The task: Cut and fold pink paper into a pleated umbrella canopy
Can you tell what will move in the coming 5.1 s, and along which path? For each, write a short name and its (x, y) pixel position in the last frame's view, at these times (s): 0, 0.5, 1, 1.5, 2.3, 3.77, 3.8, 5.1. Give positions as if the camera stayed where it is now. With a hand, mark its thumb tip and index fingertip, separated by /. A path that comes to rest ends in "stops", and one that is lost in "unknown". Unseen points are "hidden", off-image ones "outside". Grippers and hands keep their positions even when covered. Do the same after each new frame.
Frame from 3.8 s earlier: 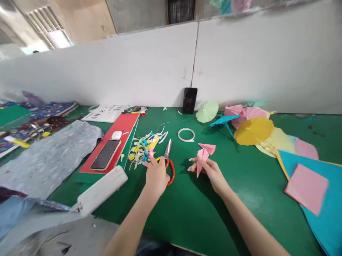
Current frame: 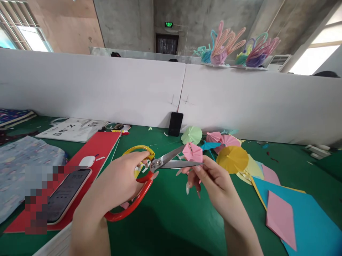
scissors with red and yellow handles: (147, 173) (154, 178) (160, 184) (161, 187) (160, 188) (159, 189) stops
folded pink paper cone: (193, 154) (191, 159) (197, 165) (199, 169) (198, 168) (198, 170) (198, 170) (196, 168)
left hand: (147, 176)/(149, 157) (152, 177)/(156, 163) (155, 186)/(161, 169) (161, 187)/(163, 179) (155, 190)/(164, 183) (158, 188)/(163, 183) (158, 188)/(163, 183) (163, 190)/(153, 191)
right hand: (194, 163)/(185, 170) (193, 169)/(183, 176) (200, 175)/(192, 188) (204, 179)/(192, 192) (202, 181)/(187, 195) (202, 185)/(194, 197) (201, 186)/(194, 197) (201, 182)/(191, 195)

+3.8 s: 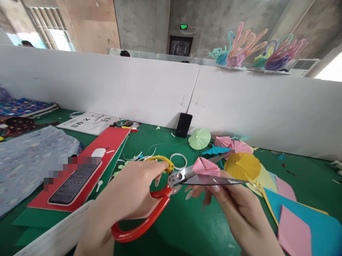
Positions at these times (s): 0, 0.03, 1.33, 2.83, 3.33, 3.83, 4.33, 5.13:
scissors with red and yellow handles: (165, 184) (165, 184) (164, 186) (164, 167) (156, 159) (145, 157) (138, 157) (172, 167)
folded pink paper cone: (206, 170) (206, 170) (204, 168) (193, 156) (185, 146) (174, 141) (166, 141) (203, 162)
left hand: (164, 184)/(169, 180) (165, 184)/(169, 180) (169, 186)/(159, 185) (170, 168)/(164, 167) (159, 163)/(155, 157) (149, 163)/(143, 158) (139, 156)/(140, 157) (177, 169)/(173, 162)
right hand: (209, 186)/(200, 196) (208, 186)/(200, 196) (208, 182)/(197, 194) (200, 164)/(193, 162) outside (159, 220)/(163, 230) (180, 157)/(170, 156) (205, 168)/(198, 172)

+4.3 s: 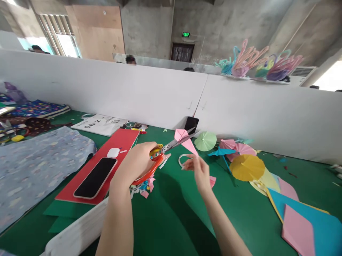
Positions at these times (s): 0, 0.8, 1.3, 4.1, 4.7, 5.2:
scissors with red and yellow handles: (160, 154) (188, 164) (183, 171) (143, 193) (160, 198) (160, 190)
folded pink paper cone: (185, 140) (219, 159) (212, 163) (168, 174) (190, 191) (202, 170)
left hand: (163, 153)/(162, 155) (193, 166)/(188, 160) (183, 170)/(181, 172) (153, 194)/(153, 194) (165, 195)/(164, 191) (163, 190)/(159, 187)
right hand: (195, 156)/(183, 155) (221, 163)/(214, 168) (216, 168)/(211, 171) (167, 179)/(162, 178) (195, 202)/(180, 195) (199, 170)/(194, 170)

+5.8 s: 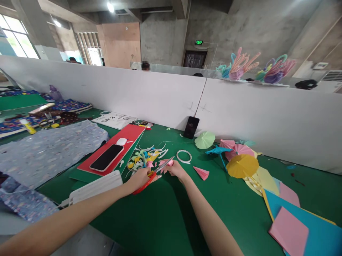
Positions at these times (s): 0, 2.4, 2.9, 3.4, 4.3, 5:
scissors with red and yellow handles: (152, 175) hidden (173, 172) (181, 171) (174, 162) (174, 162)
folded pink paper cone: (168, 164) hidden hidden (218, 161) (191, 140) (182, 135)

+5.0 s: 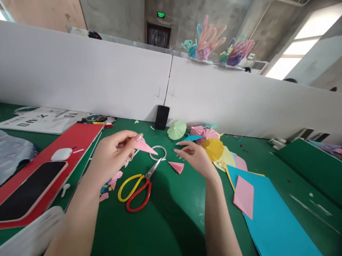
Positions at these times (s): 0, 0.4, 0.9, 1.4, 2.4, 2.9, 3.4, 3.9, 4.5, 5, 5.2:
folded pink paper cone: (144, 146) (160, 169) (168, 173) (163, 176) stops
folded pink paper cone: (177, 167) (175, 165) (183, 162) (173, 163) (175, 158) (177, 145) (194, 146) (173, 167) (166, 167) (167, 160) (170, 161)
left hand: (142, 139)/(141, 144) (164, 161)/(158, 170) (170, 161)/(166, 160) (163, 155)/(164, 162) (166, 154)/(166, 166) (158, 157)/(171, 148) (180, 171)/(190, 153) (165, 152)/(174, 150) (165, 157)/(174, 157) (166, 150)/(172, 152) (168, 151)/(172, 154)
right hand: (175, 153)/(176, 147) (174, 167)/(171, 162) (185, 158)/(174, 158) (170, 164)/(168, 163) (182, 152)/(174, 154) (188, 154)/(176, 157) (190, 155)/(182, 142) (180, 170)/(166, 183) (162, 170)/(162, 184) (165, 164)/(162, 176) (166, 162)/(161, 173)

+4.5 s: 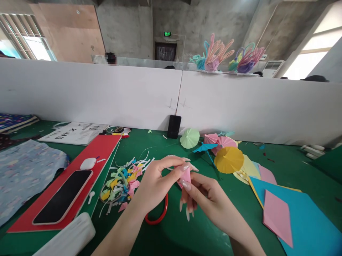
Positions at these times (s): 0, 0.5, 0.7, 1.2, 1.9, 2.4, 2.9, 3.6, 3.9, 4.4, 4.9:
folded pink paper cone: (186, 177) (187, 170) (189, 171) (187, 169) (187, 175) (185, 176) (187, 170) (186, 171) (184, 169) (181, 174) (186, 189)
left hand: (186, 167)/(194, 168) (186, 160)/(191, 163) (187, 162)/(191, 164) (185, 160)/(190, 161) (185, 168)/(189, 170) (186, 166)/(185, 174) (185, 165)/(190, 166) (182, 160)/(184, 168) (179, 159)/(180, 167) (179, 162)/(178, 169) (183, 171)/(183, 180)
right hand: (183, 181)/(183, 195) (186, 174)/(182, 186) (186, 172)/(181, 183) (185, 172)/(181, 183) (187, 178)/(190, 192) (187, 176)/(189, 191) (192, 169)/(186, 169) (197, 169)/(189, 171) (197, 168)/(186, 168) (194, 175)/(189, 196) (185, 187)/(186, 204)

